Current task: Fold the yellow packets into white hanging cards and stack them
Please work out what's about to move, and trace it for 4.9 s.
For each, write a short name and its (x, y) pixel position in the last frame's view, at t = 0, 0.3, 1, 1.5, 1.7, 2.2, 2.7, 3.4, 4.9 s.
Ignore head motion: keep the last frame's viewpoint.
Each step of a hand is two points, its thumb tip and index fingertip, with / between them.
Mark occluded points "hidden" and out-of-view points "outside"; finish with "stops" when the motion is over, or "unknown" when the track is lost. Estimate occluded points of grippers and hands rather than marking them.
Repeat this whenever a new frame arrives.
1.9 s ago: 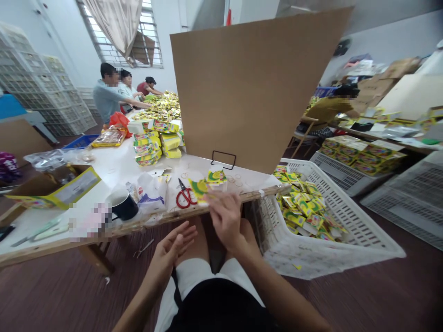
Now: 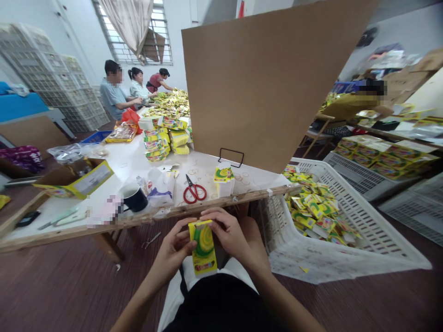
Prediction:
yellow packet card with white flap: (224, 175) (224, 175) (224, 175) (224, 175) (224, 175) (219, 175) (172, 229) (196, 236) (199, 248)
left hand: (198, 241)/(197, 221) (197, 239)/(195, 218) (196, 238)/(193, 216) (199, 241)/(196, 218) (198, 237)/(190, 214) (192, 233)/(194, 222) (164, 220)/(182, 214) (193, 232)/(189, 219) (197, 244)/(192, 223)
right hand: (209, 222)/(202, 220) (204, 232)/(202, 220) (200, 233)/(197, 216) (213, 219)/(209, 216) (266, 185)/(268, 179) (219, 180)/(216, 179) (183, 260)/(174, 248) (198, 226)/(196, 217) (207, 225)/(199, 220)

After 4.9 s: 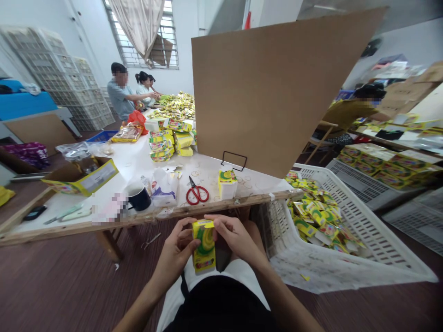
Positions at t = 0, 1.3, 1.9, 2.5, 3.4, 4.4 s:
yellow packet card with white flap: (226, 176) (226, 176) (224, 183) (181, 237) (193, 238) (202, 244)
left hand: (201, 243)/(197, 222) (203, 238)/(194, 216) (195, 228)/(198, 220) (178, 220)/(188, 213) (194, 230)/(197, 229) (200, 245)/(194, 225)
right hand: (212, 224)/(204, 220) (265, 187)/(274, 178) (222, 189)/(221, 191) (196, 240)/(196, 232) (198, 225)/(194, 230) (209, 225)/(205, 228)

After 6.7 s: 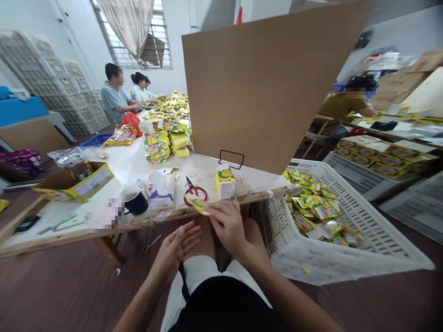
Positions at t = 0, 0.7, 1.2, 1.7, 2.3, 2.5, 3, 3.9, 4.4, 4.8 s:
yellow packet card with white flap: (199, 207) (193, 242) (199, 244) (201, 246) (205, 254) (204, 252) (204, 252) (203, 257) hidden hidden
left hand: (185, 226)/(194, 223) (189, 233)/(198, 228) (197, 237)/(202, 236) (197, 241)/(192, 220) (200, 245)/(198, 227) (200, 243)/(198, 224) (200, 244)/(198, 224) (200, 246)/(196, 227) (205, 244)/(194, 221) (197, 241)/(188, 220)
right hand: (211, 215)/(203, 211) (208, 231)/(202, 220) (203, 230)/(199, 233) (208, 235)/(204, 223) (213, 230)/(206, 230) (207, 239)/(205, 225) (205, 239)/(202, 225) (207, 231)/(205, 230) (262, 183)/(265, 179) (222, 183)/(224, 186)

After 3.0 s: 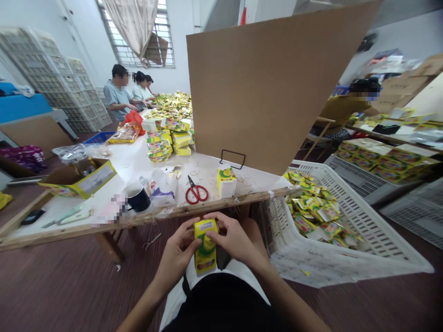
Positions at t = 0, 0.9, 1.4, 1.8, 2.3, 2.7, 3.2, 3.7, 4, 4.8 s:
yellow packet card with white flap: (226, 175) (226, 175) (226, 175) (224, 177) (189, 225) (194, 228) (196, 230) (194, 238) (198, 238) (200, 230)
left hand: (202, 239)/(200, 220) (202, 240)/(199, 223) (207, 239)/(195, 217) (199, 236)/(190, 216) (180, 219)/(199, 220) (195, 229)/(199, 224) (187, 227)/(196, 219) (190, 229)/(196, 218) (195, 230)/(198, 219) (200, 235)/(188, 214)
right hand: (207, 234)/(204, 220) (209, 227)/(206, 225) (264, 181)/(267, 178) (224, 181)/(225, 184) (191, 253)/(190, 257) (201, 227)/(200, 220) (205, 224)/(208, 221) (198, 236)/(198, 231) (202, 230)/(202, 233) (211, 225)/(213, 210)

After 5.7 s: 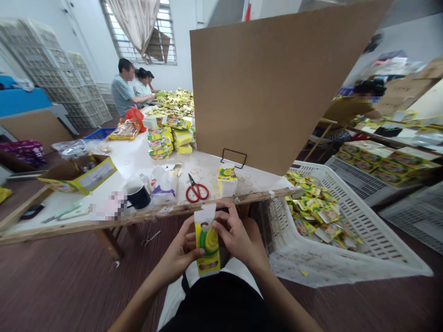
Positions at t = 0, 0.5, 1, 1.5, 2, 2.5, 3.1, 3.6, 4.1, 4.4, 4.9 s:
yellow packet card with white flap: (227, 173) (227, 173) (227, 173) (227, 173) (227, 173) (225, 177) (190, 229) (199, 228) (207, 237) (213, 245) (210, 245)
left hand: (207, 249)/(200, 216) (206, 243)/(203, 217) (207, 244)/(203, 217) (206, 244)/(201, 217) (207, 238)/(199, 214) (200, 230)/(198, 217) (184, 222)/(195, 218) (197, 230)/(197, 223) (203, 234)/(196, 214) (207, 243)/(200, 220) (207, 240)/(205, 220)
right hand: (215, 222)/(211, 206) (210, 229)/(207, 218) (208, 231)/(208, 217) (212, 225)/(205, 218) (263, 183)/(263, 178) (225, 182)/(223, 184) (198, 245)/(195, 233) (204, 225)/(206, 224) (212, 227)/(207, 220) (216, 222)/(212, 227) (214, 227)/(212, 215)

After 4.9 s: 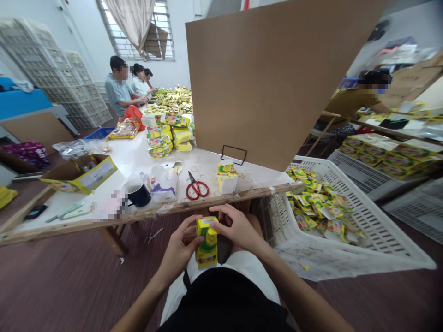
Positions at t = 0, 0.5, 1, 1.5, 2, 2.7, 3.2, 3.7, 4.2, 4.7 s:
yellow packet card with white flap: (207, 243) (204, 241) (218, 223) hidden hidden hidden hidden hidden hidden hidden
yellow packet card with white flap: (226, 171) (226, 171) (226, 171) (224, 171) (183, 219) (197, 228) (196, 228) (200, 242) stops
left hand: (205, 238)/(203, 218) (202, 236)/(200, 216) (205, 235)/(200, 213) (202, 233)/(198, 215) (176, 214)/(194, 210) (196, 228)/(201, 225) (194, 229)/(193, 218) (197, 240)/(196, 220) (198, 239)/(197, 229) (198, 235)/(198, 219)
right hand: (211, 225)/(209, 213) (208, 229)/(204, 216) (225, 210)/(221, 204) (217, 176)/(220, 172) (192, 241)/(185, 240) (203, 221)/(199, 223) (204, 225)/(207, 208) (208, 227)/(204, 225) (208, 224)/(213, 200) (203, 232)/(200, 218)

